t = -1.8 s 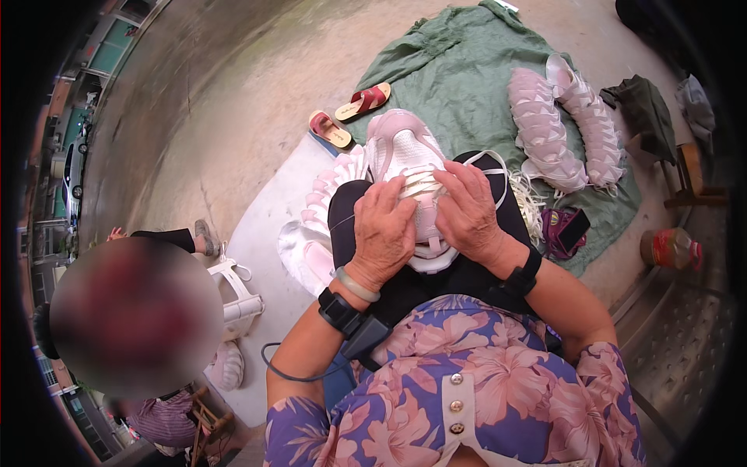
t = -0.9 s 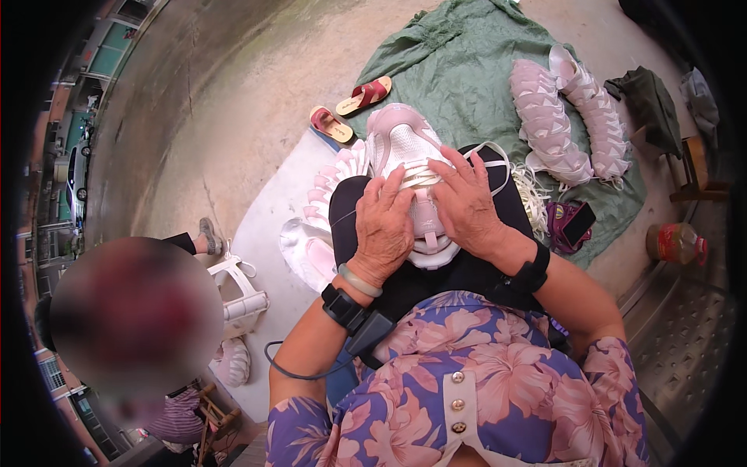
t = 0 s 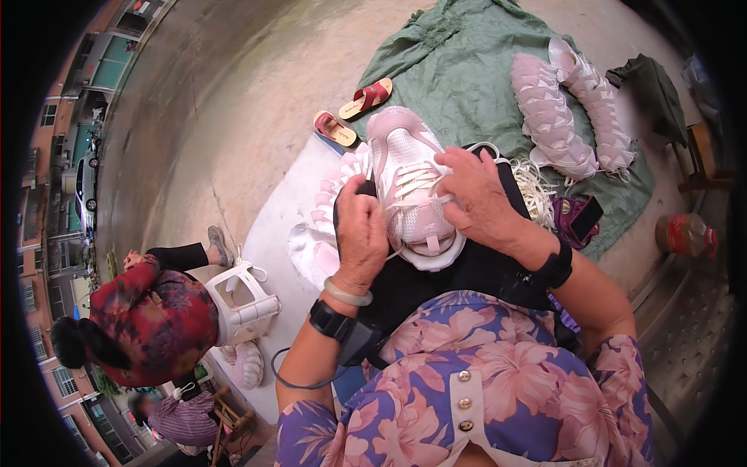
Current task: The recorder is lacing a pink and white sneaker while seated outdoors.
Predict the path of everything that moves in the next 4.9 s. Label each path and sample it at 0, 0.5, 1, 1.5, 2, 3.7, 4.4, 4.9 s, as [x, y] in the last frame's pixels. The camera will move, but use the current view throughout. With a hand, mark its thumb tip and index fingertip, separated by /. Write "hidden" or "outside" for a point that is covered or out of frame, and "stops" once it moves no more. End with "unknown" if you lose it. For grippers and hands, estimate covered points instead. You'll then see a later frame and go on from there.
left hand: [380, 207]/[377, 207] [356, 226]/[349, 211] [305, 235]/[305, 233] [279, 271]/[279, 266] [233, 272]/[236, 281] [367, 203]/[370, 207] [383, 200]/[378, 200] [392, 201]/[387, 198]
right hand: [452, 205]/[447, 195] [466, 153]/[461, 150] [452, 182]/[454, 177] [534, 170]/[532, 162] [627, 109]/[625, 100] [448, 197]/[456, 196] [424, 219]/[416, 203] [424, 219]/[410, 196]

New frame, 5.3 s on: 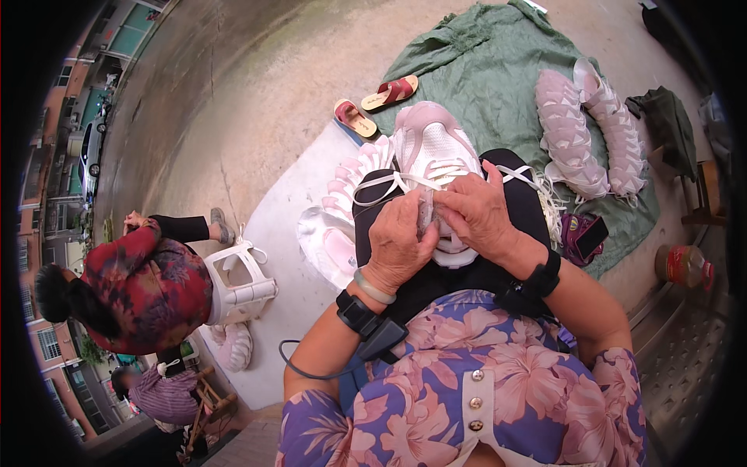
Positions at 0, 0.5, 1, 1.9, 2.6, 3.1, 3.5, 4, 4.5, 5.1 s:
white shoelace: [434, 181] [432, 182] [453, 191] [446, 191] [446, 193] [454, 194] [460, 192] [463, 193] [450, 200] [441, 200]
left hand: [431, 218]/[420, 191] [421, 214]/[420, 196] [425, 219]/[424, 196] [395, 181]/[398, 188] [415, 212]/[404, 209] [439, 213]/[439, 202] [451, 209]/[449, 202] [457, 209]/[455, 201] [366, 232]/[364, 231] [283, 250]/[279, 248]
right hand: [444, 211]/[440, 201] [433, 207]/[436, 202] [582, 239]/[586, 242] [501, 234]/[498, 215] [566, 229]/[573, 224] [493, 250]/[502, 213] [468, 229]/[473, 199] [475, 220]/[472, 199] [483, 224]/[487, 184] [476, 230]/[488, 184]

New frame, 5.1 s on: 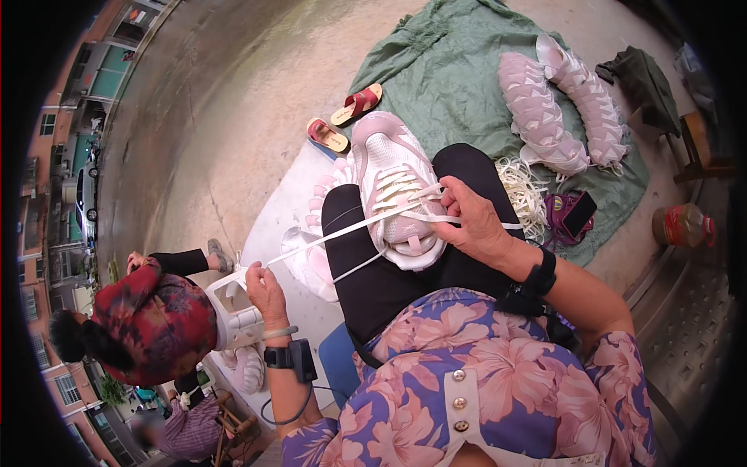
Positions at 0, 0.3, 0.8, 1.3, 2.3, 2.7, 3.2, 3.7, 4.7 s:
left hand: [268, 271]/[264, 271] [255, 282]/[253, 280] [219, 279]/[225, 277] [259, 279]/[257, 269] [346, 265]/[352, 278] [355, 200]/[364, 207] [368, 228]/[373, 234] [360, 218]/[363, 208] [371, 213]/[376, 218]
right hand: [437, 227]/[443, 180] [436, 227]/[443, 177] [441, 223]/[445, 181] [496, 209]/[494, 199] [494, 219]/[497, 235] [442, 184]/[442, 197] [448, 192]/[445, 200] [440, 204]/[443, 200] [408, 227]/[401, 229]

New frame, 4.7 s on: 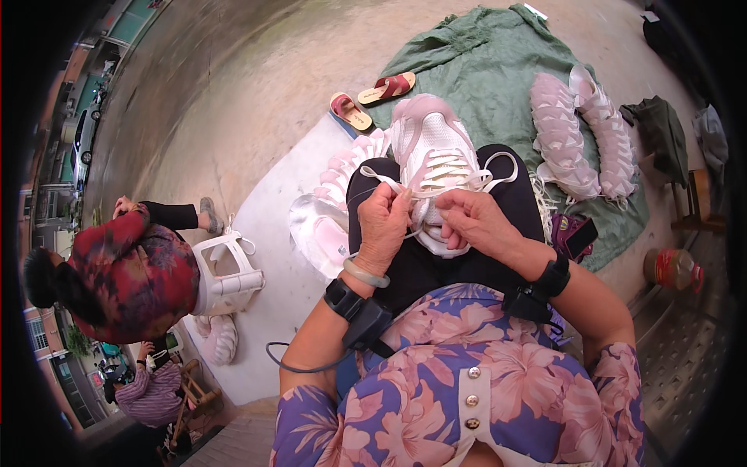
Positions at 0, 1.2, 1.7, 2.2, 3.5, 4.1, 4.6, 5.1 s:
white shoelace: [444, 184] [441, 171] [438, 170] [441, 179] [442, 173] [443, 181] stops
left hand: [407, 193]/[409, 199] [424, 190]/[412, 191] [408, 188]/[401, 199] [400, 183]/[404, 184] [461, 194]/[466, 195] [405, 252]/[405, 261] [402, 184]/[405, 180] [419, 184]/[413, 188]
right hand: [445, 214]/[436, 215] [432, 202]/[422, 199] [426, 198]/[415, 198] [470, 221]/[468, 230] [472, 186]/[474, 193] [495, 175]/[493, 169] [506, 171]/[500, 171] [504, 170]/[496, 171]

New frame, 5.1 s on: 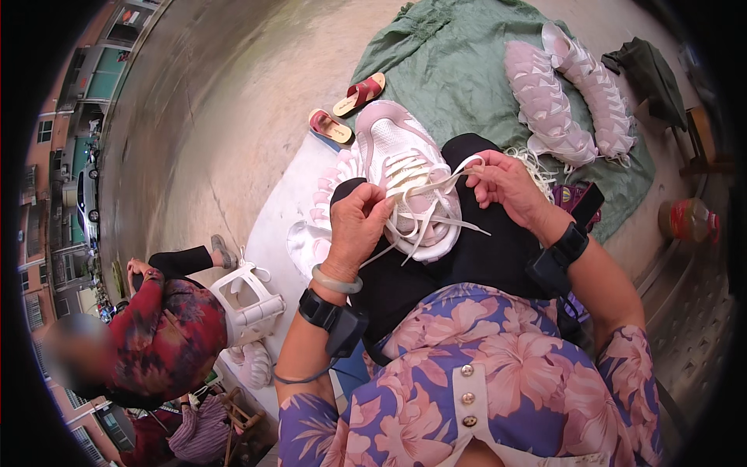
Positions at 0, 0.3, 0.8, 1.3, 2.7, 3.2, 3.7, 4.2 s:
white shoelace: [416, 189] [415, 190] [414, 188] [414, 191] [411, 191] [411, 190] [433, 183] [451, 164]
pink and white sneaker upper: [307, 245] [307, 245] [307, 245] [307, 245] [307, 245] [307, 245] [314, 263] [174, 298]
left hand: [391, 198]/[387, 203] [372, 185]/[372, 185] [379, 186]/[379, 198] [371, 181]/[373, 186] [351, 204]/[353, 198] [298, 268]/[296, 270] [335, 269]/[335, 273] [239, 287]/[247, 286]
right hand: [477, 164]/[469, 166] [478, 163]/[470, 167] [474, 179]/[464, 166] [459, 167]/[454, 171] [459, 164]/[453, 153] [455, 172]/[447, 163] [472, 154]/[467, 160] [467, 192]/[478, 195]

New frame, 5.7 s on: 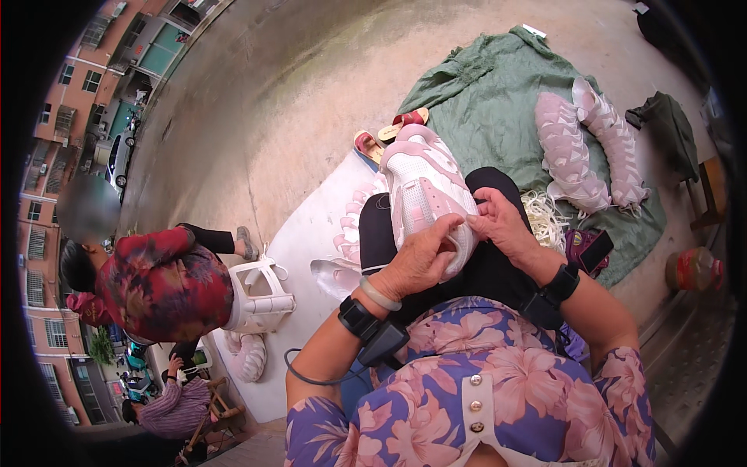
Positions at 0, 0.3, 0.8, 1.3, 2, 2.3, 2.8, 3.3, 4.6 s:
pink and white sneaker upper: [430, 208] [434, 203] [432, 189] [429, 184] [429, 186] [429, 190] [451, 197] [437, 216] [432, 178]
left hand: [447, 255]/[454, 220] [410, 246]/[394, 226] [405, 222]/[397, 197] [410, 207]/[404, 189] [417, 223]/[405, 197] [416, 222]/[402, 198] [414, 241]/[407, 211] [404, 253]/[387, 223] [478, 247]/[492, 208]
right hand: [472, 214]/[472, 198] [469, 220]/[472, 197] [474, 205]/[473, 186] [451, 201]/[457, 172] [465, 216]/[467, 183] [461, 215]/[463, 187] [469, 223]/[471, 203] [538, 253]/[533, 247] [476, 227]/[466, 217]

